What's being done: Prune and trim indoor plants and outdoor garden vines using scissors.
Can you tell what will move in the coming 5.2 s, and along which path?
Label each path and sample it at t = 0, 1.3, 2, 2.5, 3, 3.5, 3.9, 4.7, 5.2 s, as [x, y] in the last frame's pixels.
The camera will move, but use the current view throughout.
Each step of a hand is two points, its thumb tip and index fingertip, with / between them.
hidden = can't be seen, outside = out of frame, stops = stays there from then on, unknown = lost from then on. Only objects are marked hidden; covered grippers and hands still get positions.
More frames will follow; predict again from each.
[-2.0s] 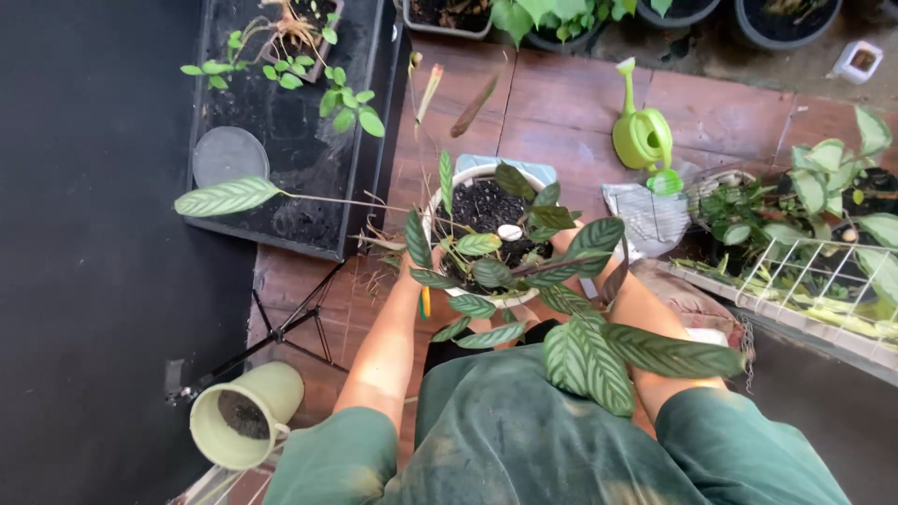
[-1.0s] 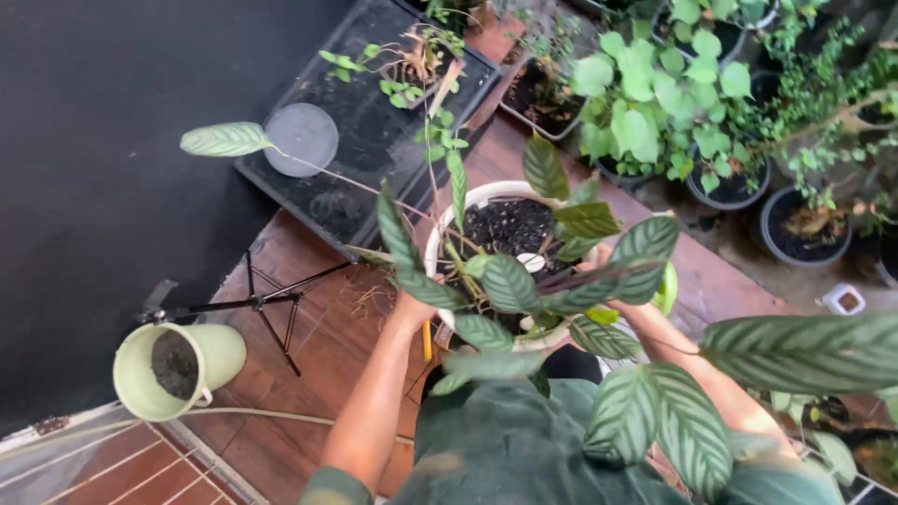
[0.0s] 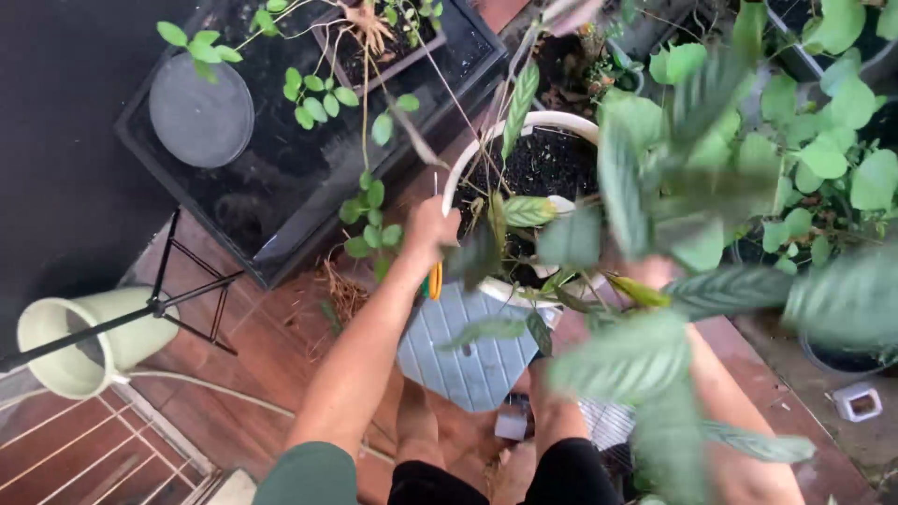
white pot with striped-leaf plant: [533, 208] [519, 169] stops
scissors with green and yellow handles: [434, 274] [451, 228] [396, 366] outside outside outside outside outside outside
left hand: [452, 210]/[447, 212] [460, 184]/[458, 183] [423, 328]/[429, 309] outside/[411, 470] outside outside outside outside outside
right hand: [592, 234]/[593, 221] [545, 264]/[544, 249] [506, 353]/[541, 340] outside outside outside outside outside outside

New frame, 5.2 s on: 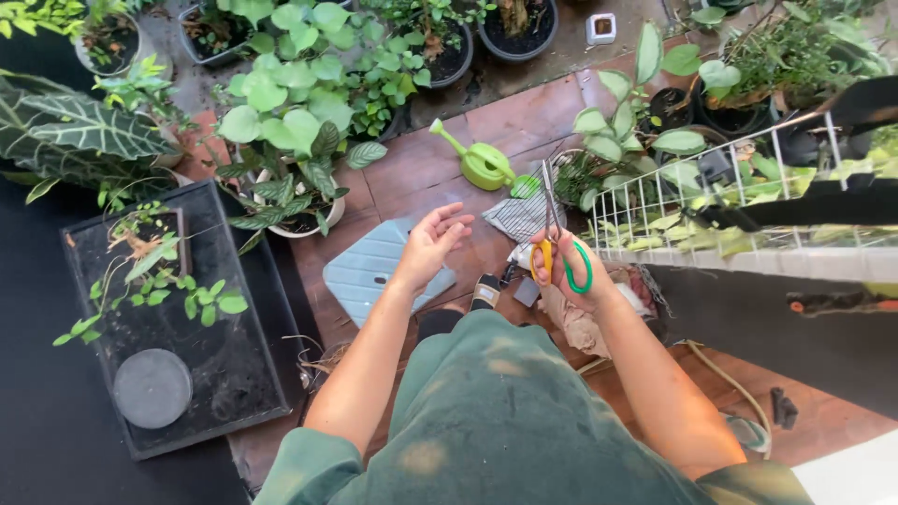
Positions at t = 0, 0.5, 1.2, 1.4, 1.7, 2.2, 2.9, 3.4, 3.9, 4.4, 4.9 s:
scissors with green and yellow handles: [557, 245] [579, 179] [547, 35] [537, 50] [531, 9] outside outside outside outside outside outside
left hand: [460, 227]/[461, 206] [469, 141]/[471, 125] outside outside outside outside outside outside outside outside outside
right hand: [570, 234]/[538, 242] [596, 161]/[557, 171] [569, 19]/[537, 29] [558, 35]/[530, 42] outside outside outside outside outside outside outside

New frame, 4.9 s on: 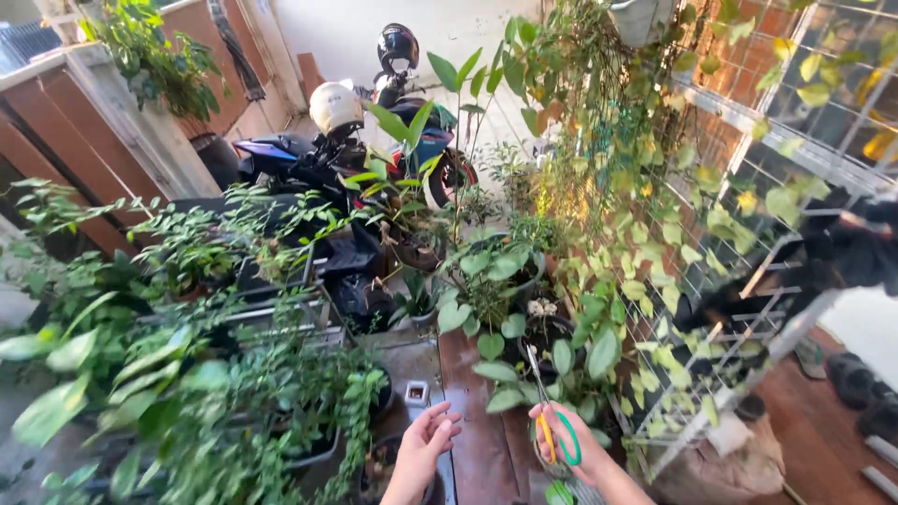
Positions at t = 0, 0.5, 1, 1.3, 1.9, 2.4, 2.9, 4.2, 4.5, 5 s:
scissors with green and yellow handles: [551, 421] [572, 305] [580, 262] [567, 242] [520, 192] [521, 178] [521, 168] [506, 160] stops
dried brown leaf trimmings: hidden hidden hidden [469, 148] [457, 120] [470, 137] [479, 151] [467, 158] stops
left hand: [448, 424]/[448, 407] [497, 280]/[499, 272] [522, 226]/[525, 221] [517, 192]/[522, 187] [469, 107]/[453, 100] [467, 109]/[470, 113] [485, 116]/[483, 127] [473, 135]/[477, 118] stops
right hand: [549, 408]/[534, 420] [572, 291]/[556, 302] [575, 254]/[566, 261] [565, 232]/[557, 241] [518, 184]/[511, 193] [517, 170]/[507, 181] [525, 160]/[508, 169] [506, 150]/[494, 169] stops

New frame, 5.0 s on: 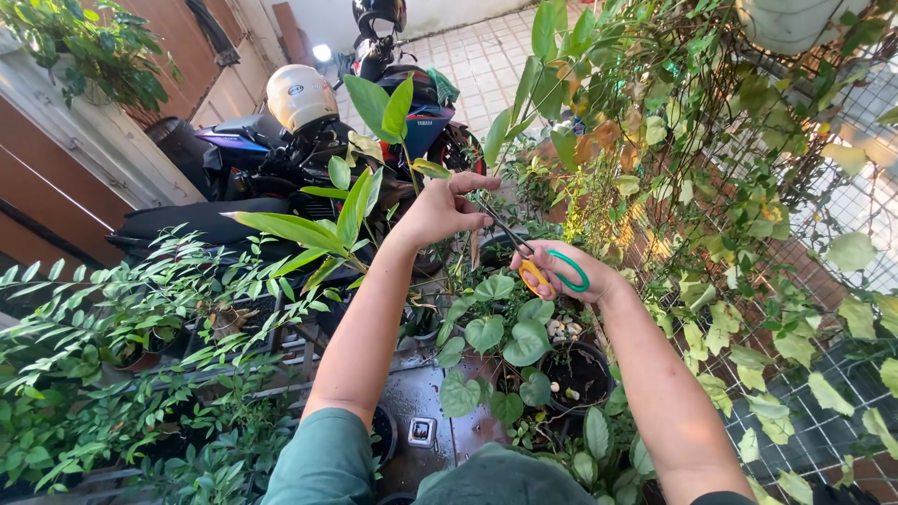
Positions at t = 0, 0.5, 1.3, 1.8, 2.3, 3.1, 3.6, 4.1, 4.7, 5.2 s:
scissors with green and yellow handles: [535, 258] [544, 261] [566, 287] [570, 318] [543, 341] [470, 342] [446, 328] [447, 320] [471, 329] [456, 364]
dried brown leaf trimmings: [474, 244] [472, 248] [475, 262] [512, 329] [439, 372] [403, 336] [398, 339] [405, 327] [396, 350] [374, 337]
left hand: [486, 224]/[497, 184] [483, 227]/[499, 183] [483, 239]/[482, 192] [495, 308]/[496, 286] [424, 325]/[428, 329] [396, 319]/[399, 308] [398, 323]/[402, 306] [402, 324]/[406, 303] [384, 343]/[395, 334] [359, 330]/[360, 331]
right hand: [541, 251]/[515, 267] [554, 248]/[521, 268] [580, 286]/[546, 293] [602, 312]/[554, 323] [566, 330]/[525, 345] [460, 327]/[470, 351] [431, 314]/[448, 342] [428, 310]/[451, 334] [461, 317]/[472, 340] [450, 349]/[455, 378]

